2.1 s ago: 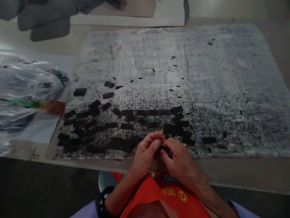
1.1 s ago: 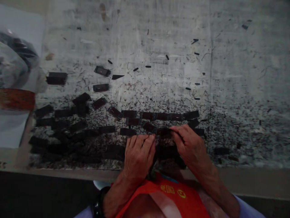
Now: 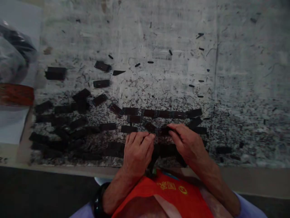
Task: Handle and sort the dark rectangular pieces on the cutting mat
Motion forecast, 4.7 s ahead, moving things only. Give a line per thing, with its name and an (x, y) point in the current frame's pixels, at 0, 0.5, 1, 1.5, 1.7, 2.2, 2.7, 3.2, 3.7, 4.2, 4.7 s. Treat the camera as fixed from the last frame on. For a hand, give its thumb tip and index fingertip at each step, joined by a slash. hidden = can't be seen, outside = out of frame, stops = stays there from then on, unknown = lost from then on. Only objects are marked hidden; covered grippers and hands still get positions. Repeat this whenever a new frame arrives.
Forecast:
dark rectangular piece: (163, 130) (162, 133) (159, 134) (158, 134) (158, 133) (158, 133) (157, 134) (157, 134) (157, 134) (164, 128) (164, 128)
right hand: (171, 132)/(166, 127) (169, 135)/(165, 134) (166, 136)/(162, 136) (164, 135)/(161, 131) (164, 134)/(162, 130) (163, 133)/(160, 128) (163, 134)/(162, 133) (161, 132)/(160, 131) (162, 131)/(160, 130) (175, 127)/(172, 124) (170, 128)/(171, 127)

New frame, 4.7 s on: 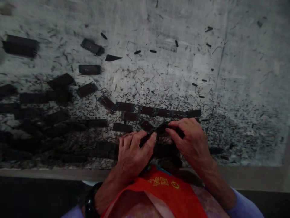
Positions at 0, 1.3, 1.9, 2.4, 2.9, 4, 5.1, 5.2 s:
left hand: (149, 142)/(155, 135) (149, 141)/(157, 133) (153, 140)/(157, 130) (154, 139)/(157, 129) (154, 139)/(157, 129) (153, 144)/(157, 133) (151, 145)/(156, 136) (151, 145)/(155, 135)
right hand: (169, 129)/(169, 127) (168, 126)/(170, 129) (169, 125)/(170, 129) (171, 126)/(171, 127) (179, 136)/(172, 130) (181, 138)/(175, 131) (175, 140)/(170, 134) (175, 139)/(170, 135)

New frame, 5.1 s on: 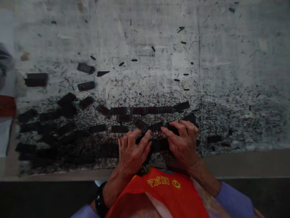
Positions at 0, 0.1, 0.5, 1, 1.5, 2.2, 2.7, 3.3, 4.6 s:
dark rectangular piece: (156, 127) (155, 128) (156, 127) (155, 129) (157, 137) (156, 136) (155, 134) (157, 133) (157, 141)
left hand: (147, 141)/(150, 133) (147, 141)/(149, 133) (147, 142)/(149, 133) (141, 145)/(144, 140) (152, 142)/(155, 144) (154, 139)/(155, 141) (153, 138)/(154, 141) (156, 139)/(154, 141) (158, 145)/(155, 150)
right hand: (168, 134)/(162, 129) (168, 133)/(162, 130) (166, 130)/(163, 124) (165, 131)/(163, 131) (167, 136)/(162, 134) (158, 135)/(158, 138) (157, 133)/(159, 138) (157, 133)/(160, 139) (161, 138)/(159, 141)

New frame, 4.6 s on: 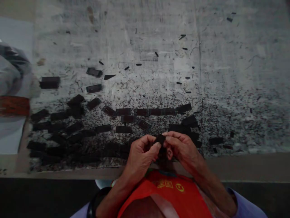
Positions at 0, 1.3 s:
dark rectangular piece: (160, 140) (188, 120)
left hand: (161, 143)/(159, 149) (151, 149)/(155, 146)
right hand: (164, 137)/(162, 140) (195, 133)/(187, 124)

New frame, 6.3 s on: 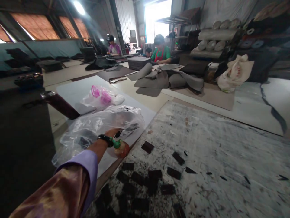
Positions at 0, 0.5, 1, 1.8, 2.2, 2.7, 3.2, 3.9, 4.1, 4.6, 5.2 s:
bunch of dark rectangular pieces: hidden (114, 138) (109, 207) outside outside hidden hidden hidden hidden hidden hidden

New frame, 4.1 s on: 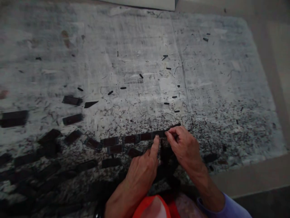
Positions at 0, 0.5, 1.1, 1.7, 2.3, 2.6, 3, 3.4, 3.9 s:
dark rectangular piece: hidden hidden hidden (146, 159) (141, 158) (141, 142) (141, 139) stops
dark rectangular piece: (175, 126) (164, 124) stops
left hand: (151, 158)/(156, 138) (153, 157)/(158, 140) (151, 163)/(150, 143) (148, 167)/(146, 143) (141, 161)/(143, 165) (141, 167)/(145, 165) (137, 160)/(143, 142) stops
right hand: (169, 132)/(168, 135) (166, 144)/(159, 136) (168, 146)/(163, 139) (153, 153)/(151, 155) (149, 153)/(148, 155) (149, 141)/(147, 143) (147, 139)/(145, 142) (146, 138)/(145, 140) (149, 140)/(147, 138)

